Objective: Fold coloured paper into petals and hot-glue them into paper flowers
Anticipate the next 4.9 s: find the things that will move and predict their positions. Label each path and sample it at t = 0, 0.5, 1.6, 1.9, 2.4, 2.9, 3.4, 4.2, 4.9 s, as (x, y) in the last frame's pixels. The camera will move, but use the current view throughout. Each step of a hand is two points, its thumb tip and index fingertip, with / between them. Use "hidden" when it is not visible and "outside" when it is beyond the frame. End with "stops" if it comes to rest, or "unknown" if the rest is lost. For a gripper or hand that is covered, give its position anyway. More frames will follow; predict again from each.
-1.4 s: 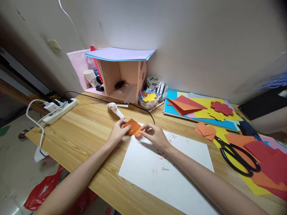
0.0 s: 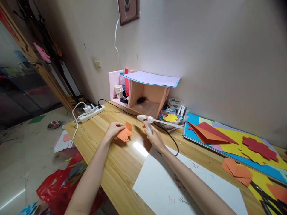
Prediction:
folded orange paper heart petal: (125, 133) (130, 136) (130, 136) (130, 135) (129, 134) (128, 134) (127, 131) (145, 138) (154, 140)
white hot glue gun: (147, 122) (146, 131) (147, 131) (147, 131) (147, 131) (147, 131) (148, 128) (137, 121) (137, 121)
left hand: (128, 127)/(126, 127) (131, 130)/(131, 130) (131, 130)/(131, 130) (130, 129)/(130, 129) (129, 128)/(129, 128) (130, 127)/(129, 128) (128, 125)/(127, 125) (143, 131)/(143, 130) (153, 145)/(154, 143)
right hand: (145, 129)/(143, 128) (146, 139)/(143, 139) (146, 139)/(143, 133) (146, 139)/(142, 132) (146, 139)/(143, 132) (146, 138)/(143, 132) (147, 135)/(144, 134) (154, 130)/(150, 128) (161, 138)/(159, 137)

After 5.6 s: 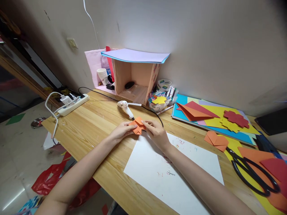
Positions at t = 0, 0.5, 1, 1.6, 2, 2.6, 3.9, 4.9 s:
folded orange paper heart petal: (139, 126) (136, 127) (135, 126) (140, 132) (141, 133) (139, 129) (138, 128) (140, 130)
left hand: (138, 126)/(140, 125) (137, 125)/(139, 125) (137, 124)/(137, 125) (143, 132)/(141, 133) (143, 134)/(142, 134) (142, 130)/(141, 127) (141, 129)/(141, 128) (142, 131)/(140, 132)
right hand: (147, 127)/(140, 122) (147, 129)/(139, 124) (145, 130)/(139, 123) (144, 127)/(144, 129) stops

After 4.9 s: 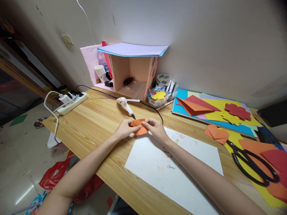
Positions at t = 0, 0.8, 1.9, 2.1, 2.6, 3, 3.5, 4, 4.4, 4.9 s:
folded orange paper heart petal: (140, 127) (140, 123) (140, 122) (140, 121) (154, 125) (198, 130) (218, 131) stops
orange square paper sheet: (193, 106) (193, 106) (193, 106) (193, 106) (193, 106) (193, 106) (193, 106) (198, 104) (198, 107) (208, 103)
left hand: (142, 127)/(140, 128) (141, 124)/(140, 123) (139, 123)/(138, 124) (139, 121)/(139, 122) (151, 119)/(157, 128) (202, 129)/(192, 132) (201, 110)/(204, 105) (205, 96)/(201, 98) (207, 95)/(214, 93) (220, 94)/(210, 78)
right hand: (143, 123)/(145, 127) (142, 124)/(143, 126) (145, 120)/(146, 127) (146, 120)/(145, 126) (165, 128)/(158, 127) (237, 139)/(231, 138) (246, 136)/(239, 140) (253, 118)/(249, 113) (222, 105)/(218, 106) (253, 109)/(244, 107)

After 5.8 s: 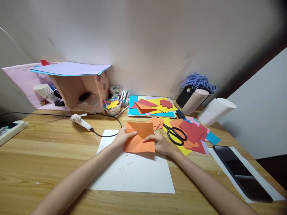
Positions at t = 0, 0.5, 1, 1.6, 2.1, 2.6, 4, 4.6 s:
orange square paper sheet: (140, 137) (143, 132) (143, 133) (144, 135) (143, 136) (143, 135) (140, 144) (142, 142)
left hand: (138, 132)/(137, 129) (139, 132)/(143, 131) (141, 136)/(140, 131) (140, 134)/(139, 132) (139, 133)/(139, 134) (138, 132)/(138, 134) (142, 136)/(140, 141) (141, 133)/(139, 140)
right hand: (150, 143)/(143, 141) (151, 133)/(149, 134) (151, 132)/(152, 135) (152, 132)/(155, 133) (152, 132)/(157, 135) (153, 131)/(158, 136) (148, 135)/(147, 137) (146, 138)/(144, 137)

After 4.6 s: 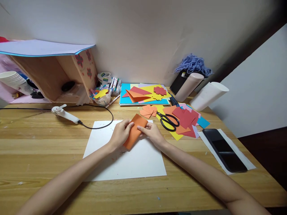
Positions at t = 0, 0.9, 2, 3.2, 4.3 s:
orange square paper sheet: (135, 131) (135, 132) (136, 130) (137, 124) (136, 120)
left hand: (132, 123)/(131, 130) (131, 124)/(131, 128) (132, 124)/(129, 130) (139, 129)/(139, 129) (137, 125)/(137, 126)
right hand: (138, 127)/(136, 126) (137, 128)/(136, 128) (140, 124)/(139, 130) (140, 123)/(141, 129) (139, 125)/(141, 135)

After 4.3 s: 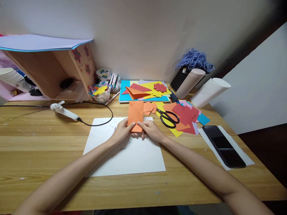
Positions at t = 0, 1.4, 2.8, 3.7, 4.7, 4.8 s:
left hand: (137, 122)/(137, 123) (135, 121)/(134, 122) (130, 125)/(128, 128) (134, 121)/(132, 127) stops
right hand: (138, 122)/(141, 132) (138, 126)/(138, 130) (148, 113)/(151, 116) (144, 117)/(142, 119) (142, 119)/(142, 119) (145, 116)/(145, 117)

